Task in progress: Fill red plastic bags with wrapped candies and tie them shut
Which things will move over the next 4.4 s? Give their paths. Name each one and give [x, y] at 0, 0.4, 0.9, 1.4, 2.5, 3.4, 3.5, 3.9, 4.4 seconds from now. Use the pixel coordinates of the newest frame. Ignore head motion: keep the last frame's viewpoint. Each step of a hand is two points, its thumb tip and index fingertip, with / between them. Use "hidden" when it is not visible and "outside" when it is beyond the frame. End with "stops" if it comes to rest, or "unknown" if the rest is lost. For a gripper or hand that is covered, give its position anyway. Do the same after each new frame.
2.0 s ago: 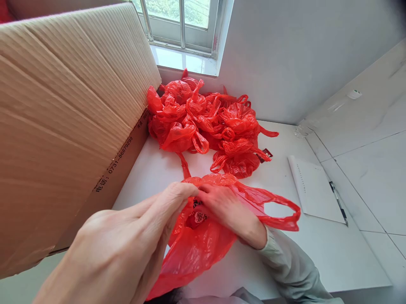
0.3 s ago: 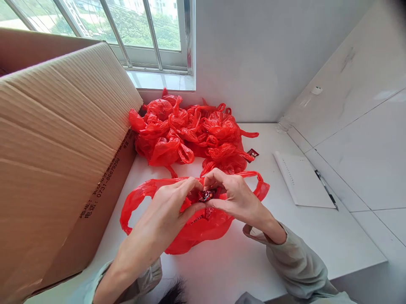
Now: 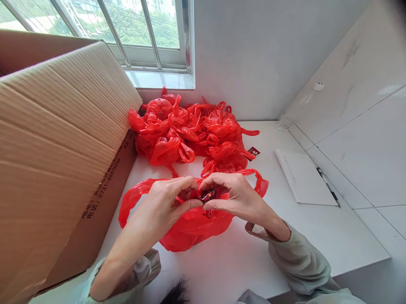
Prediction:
red and black wrapped candy: [207, 195] [201, 201] [203, 198] [204, 186] [206, 188] [205, 195] stops
left hand: [199, 200]/[193, 205] [200, 200]/[179, 212] [203, 201]/[188, 210] [203, 194]/[197, 204] [207, 198]/[200, 209] [209, 198]/[209, 193] [208, 196]/[208, 192] [211, 199]/[208, 192] [209, 193]/[206, 194]
right hand: [204, 207]/[199, 197] [201, 203]/[203, 195] [206, 199]/[209, 188] [207, 203]/[201, 179] [217, 197]/[205, 170] [214, 188]/[219, 196] [214, 187]/[220, 195] [212, 185]/[218, 193] [209, 199]/[209, 191]

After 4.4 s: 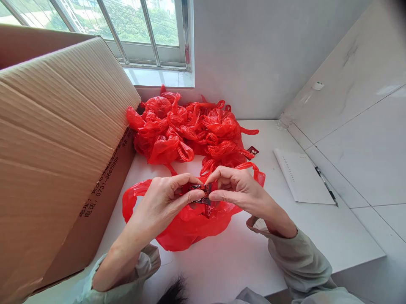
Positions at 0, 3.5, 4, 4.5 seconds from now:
red plastic bag: [192, 224] [205, 229] [198, 246] [215, 238]
right hand: [207, 198]/[208, 190] [193, 292]/[160, 303] [227, 223]/[223, 237] [211, 204]/[185, 205]

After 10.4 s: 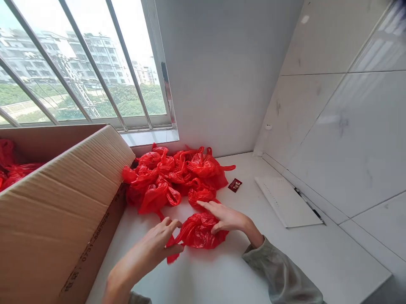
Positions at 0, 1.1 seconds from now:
right hand: [213, 234]/[198, 202] [226, 221]/[225, 222]

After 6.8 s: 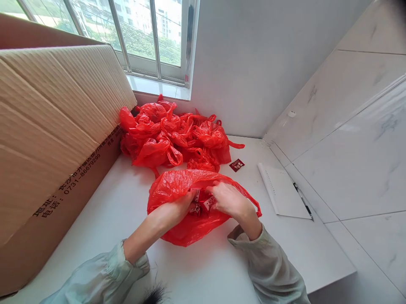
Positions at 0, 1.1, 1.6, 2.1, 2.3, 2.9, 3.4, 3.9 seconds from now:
red and white wrapped candy: hidden [203, 194] [196, 182] [201, 185] [197, 186] [252, 163] [249, 170] [247, 177]
dark red candy packet: [237, 165] [237, 165] [237, 165] [237, 165] [237, 165] [237, 165] [237, 165] [244, 156]

